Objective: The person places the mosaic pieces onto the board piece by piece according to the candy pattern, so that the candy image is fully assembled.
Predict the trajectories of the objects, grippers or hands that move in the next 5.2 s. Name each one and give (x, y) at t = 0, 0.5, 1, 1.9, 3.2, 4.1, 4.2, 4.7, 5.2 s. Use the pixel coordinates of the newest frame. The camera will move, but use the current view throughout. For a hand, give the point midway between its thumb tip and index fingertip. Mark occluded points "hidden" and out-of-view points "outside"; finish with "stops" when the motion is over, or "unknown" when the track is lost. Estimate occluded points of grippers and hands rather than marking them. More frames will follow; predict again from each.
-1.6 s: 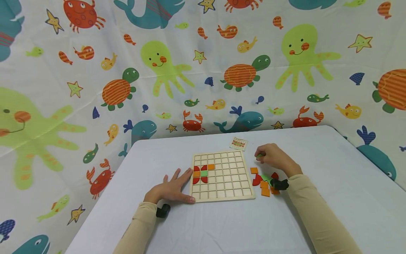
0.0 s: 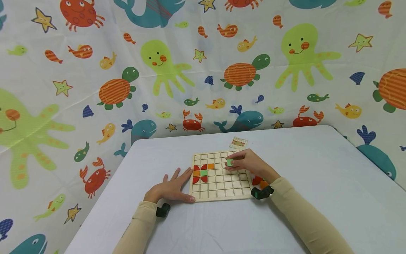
light green square tile: (230, 163) (220, 164) (213, 166) (212, 170) stops
right hand: (225, 161) (217, 163) (212, 166) (211, 169) (209, 170) (208, 173) stops

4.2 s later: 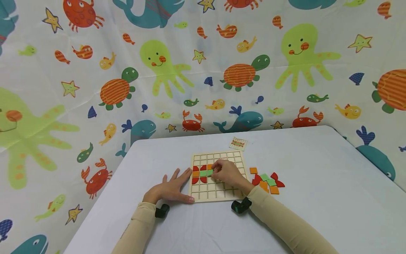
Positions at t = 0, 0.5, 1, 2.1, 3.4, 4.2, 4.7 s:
right hand: (208, 174) (208, 174) (208, 174) (208, 172) (209, 172) (211, 170) (219, 166)

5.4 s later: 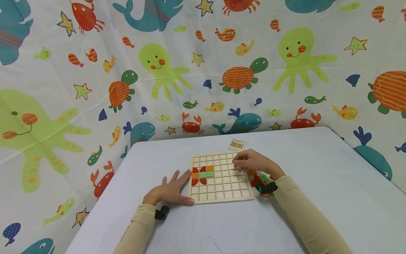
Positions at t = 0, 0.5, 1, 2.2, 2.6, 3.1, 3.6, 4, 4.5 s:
orange square tile: (252, 172) (252, 172) (252, 172) (252, 171) (252, 168) (253, 162) (252, 159) stops
right hand: (230, 164) (239, 162) (245, 167) (249, 172) (249, 171) (249, 165) (248, 161) (247, 161) (244, 163)

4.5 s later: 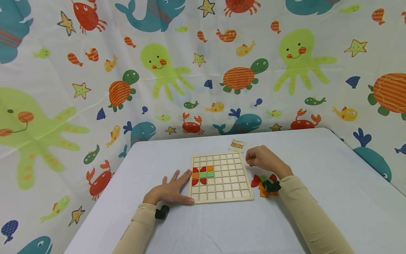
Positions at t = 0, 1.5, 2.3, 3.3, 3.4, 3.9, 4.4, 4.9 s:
orange square tile: (251, 157) (226, 167) (215, 172) (211, 179) stops
right hand: (244, 163) (222, 166) (214, 172) (209, 178) stops

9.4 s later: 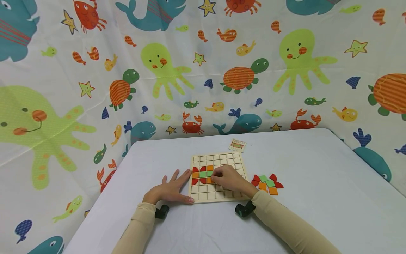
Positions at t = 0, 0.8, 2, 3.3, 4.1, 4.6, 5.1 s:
right hand: (208, 180) (207, 180) (208, 180) (228, 167) (256, 173) (260, 179) (262, 183)

